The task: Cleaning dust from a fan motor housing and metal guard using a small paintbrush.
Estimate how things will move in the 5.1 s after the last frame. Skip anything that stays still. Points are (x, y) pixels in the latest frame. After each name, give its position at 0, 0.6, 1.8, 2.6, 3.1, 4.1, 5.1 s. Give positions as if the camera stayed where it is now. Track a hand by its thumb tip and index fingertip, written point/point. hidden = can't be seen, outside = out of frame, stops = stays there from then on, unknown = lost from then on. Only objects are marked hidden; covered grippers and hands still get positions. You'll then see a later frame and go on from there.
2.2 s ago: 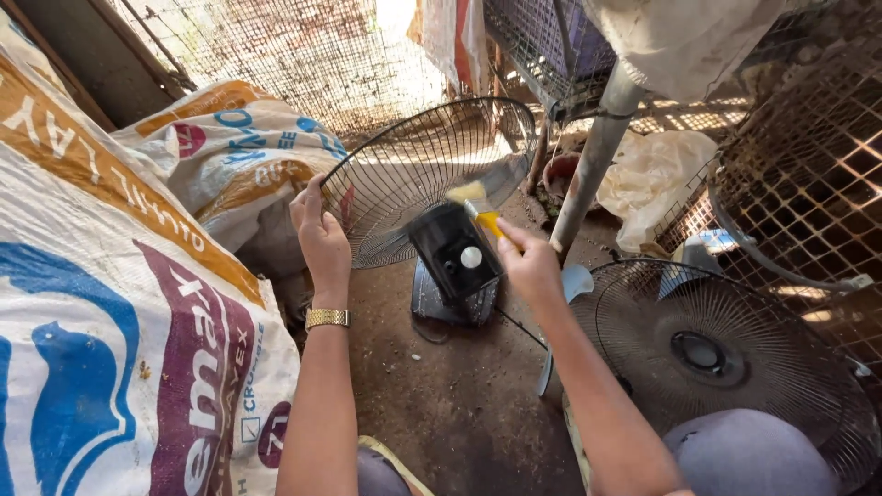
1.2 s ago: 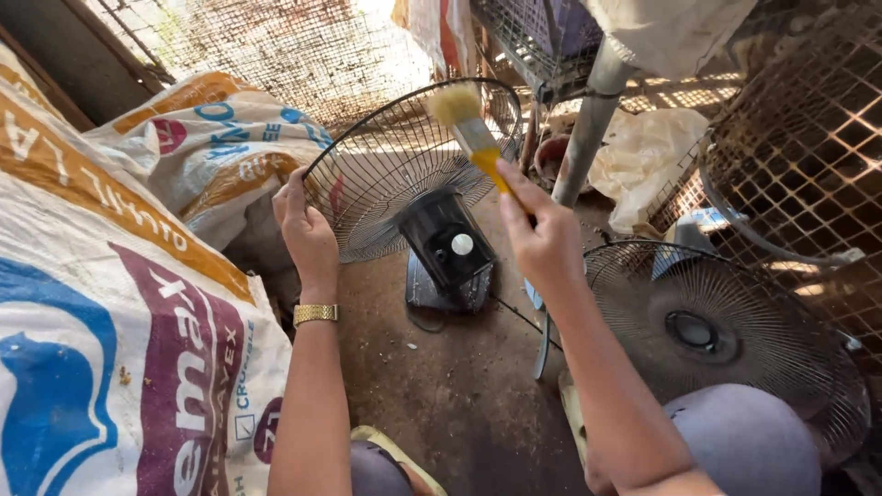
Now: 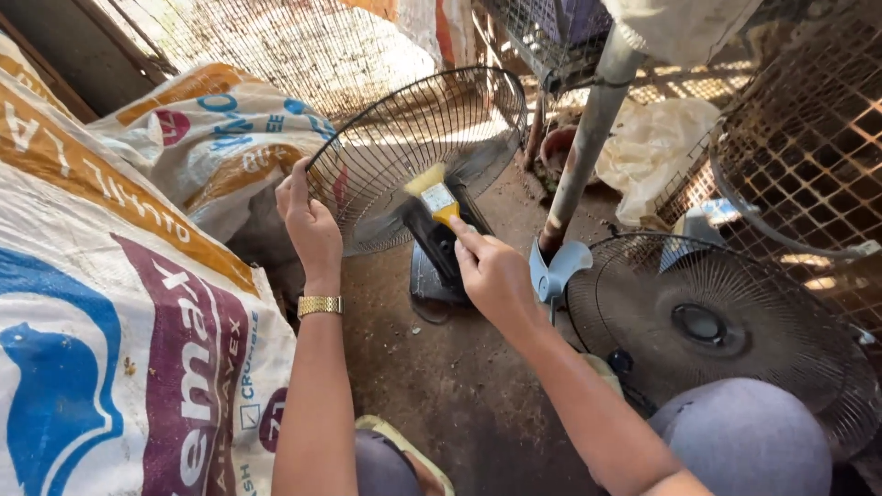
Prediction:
yellow-handled paintbrush: (442, 207) (404, 232) (519, 230) (491, 232) (526, 235) (469, 197) (511, 188)
left hand: (314, 207)/(305, 161) (314, 207)/(306, 158) (312, 211)/(305, 161) (299, 176)/(308, 119) (410, 113)/(403, 79) (438, 126)/(389, 84) (436, 130)/(388, 85)
right hand: (460, 250)/(449, 223) (422, 268)/(409, 248) (530, 247)/(520, 228) (516, 259)/(506, 239) (540, 260)/(539, 235) (487, 232)/(486, 210) (511, 228)/(511, 208)

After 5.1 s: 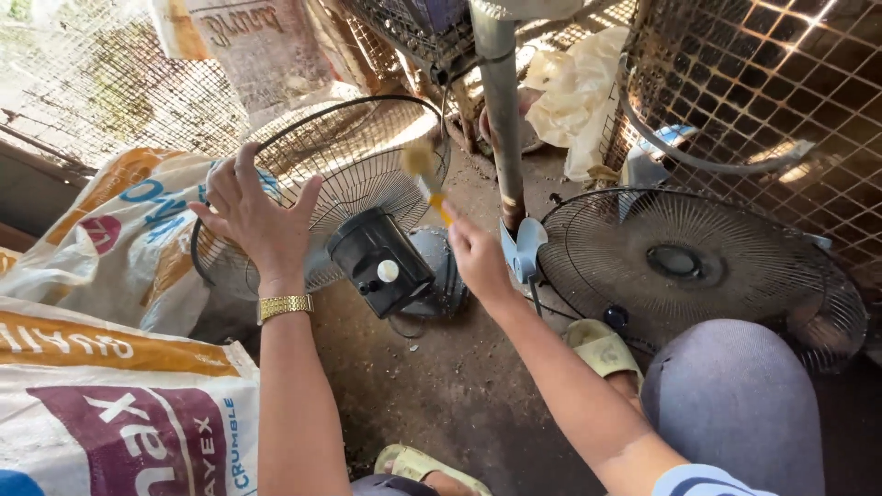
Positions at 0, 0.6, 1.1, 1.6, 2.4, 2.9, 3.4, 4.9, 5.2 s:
yellow-handled paintbrush: (434, 194) (397, 236) (404, 238) (414, 237) (435, 188) (437, 247) (435, 248) (434, 279) (424, 260)
left hand: (326, 170)/(256, 142) (319, 167)/(247, 146) (322, 170)/(250, 145) (313, 169)/(244, 147) (324, 168)/(251, 144) (303, 185)/(218, 165) (366, 273)/(358, 294) (374, 285)/(293, 296) (399, 262)/(324, 250)
right hand: (448, 235)/(443, 213) (426, 258)/(420, 239) (427, 261)/(424, 245) (430, 267)/(426, 237) (440, 230)/(441, 201) (452, 270)/(444, 249) (461, 290)/(444, 256) (443, 303)/(443, 288) (434, 279)/(433, 264)

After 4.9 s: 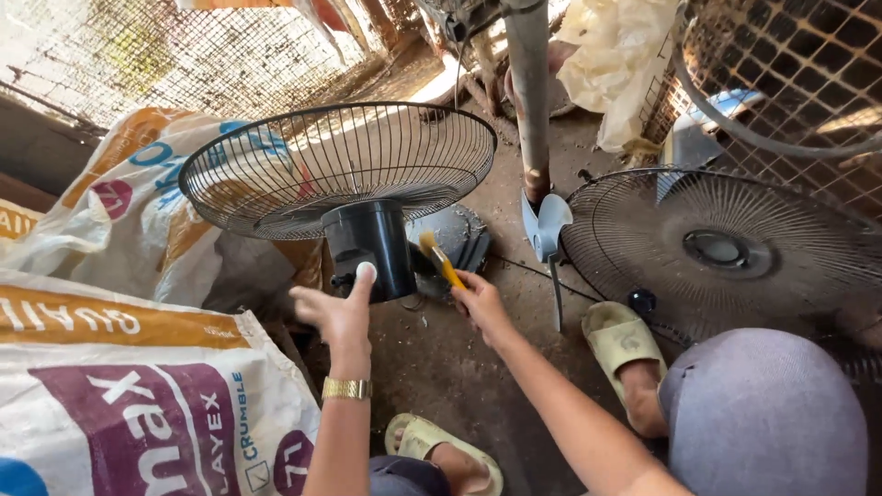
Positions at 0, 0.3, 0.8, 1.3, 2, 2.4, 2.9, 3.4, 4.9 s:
yellow-handled paintbrush: (442, 262) (434, 240) (437, 241) (426, 249) (436, 265) (449, 273) (436, 258) (439, 252) (433, 235)
left hand: (375, 271)/(292, 279) (403, 246)/(324, 231) (400, 261)/(321, 225) (404, 257)/(324, 223) stops
right hand: (450, 288)/(453, 271) (443, 260)/(443, 244) (447, 258)/(448, 243) (436, 277)/(435, 255) (440, 278)/(441, 262) (453, 292)/(455, 279) (453, 292)/(451, 264) (462, 282)/(456, 255) (448, 263)/(450, 244)

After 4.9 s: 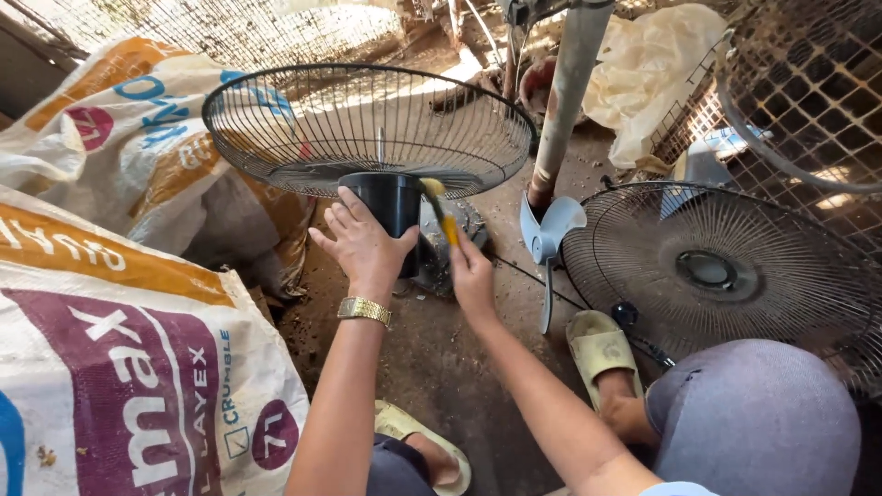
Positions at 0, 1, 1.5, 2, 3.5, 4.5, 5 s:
yellow-handled paintbrush: (445, 218) (488, 217) (487, 221) (480, 217) (521, 236) (530, 211) (509, 209)
right hand: (457, 248)/(459, 230) (483, 250)/(489, 231) (482, 252)/(488, 237) (469, 257)/(481, 232) (531, 247)/(530, 239) (535, 225)/(536, 222) (511, 229)/(507, 228)

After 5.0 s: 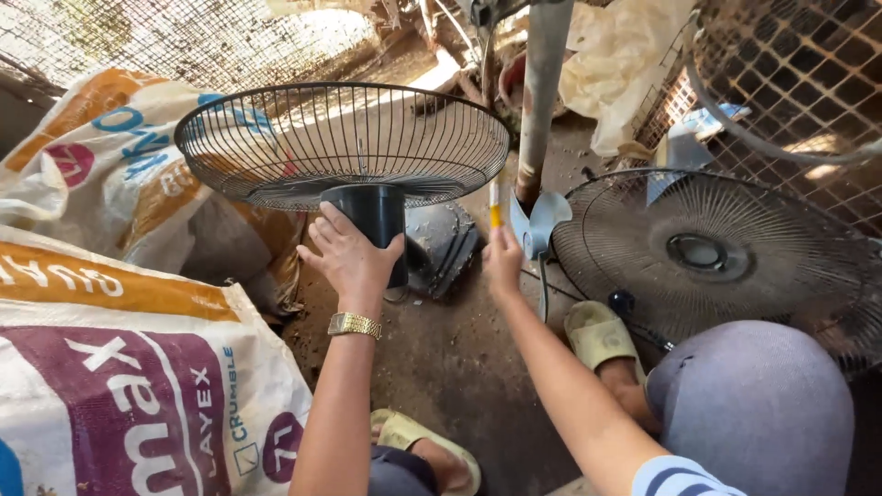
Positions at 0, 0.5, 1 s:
right hand: (498, 228)/(495, 227) (482, 243)/(492, 227) (484, 231)/(488, 208)

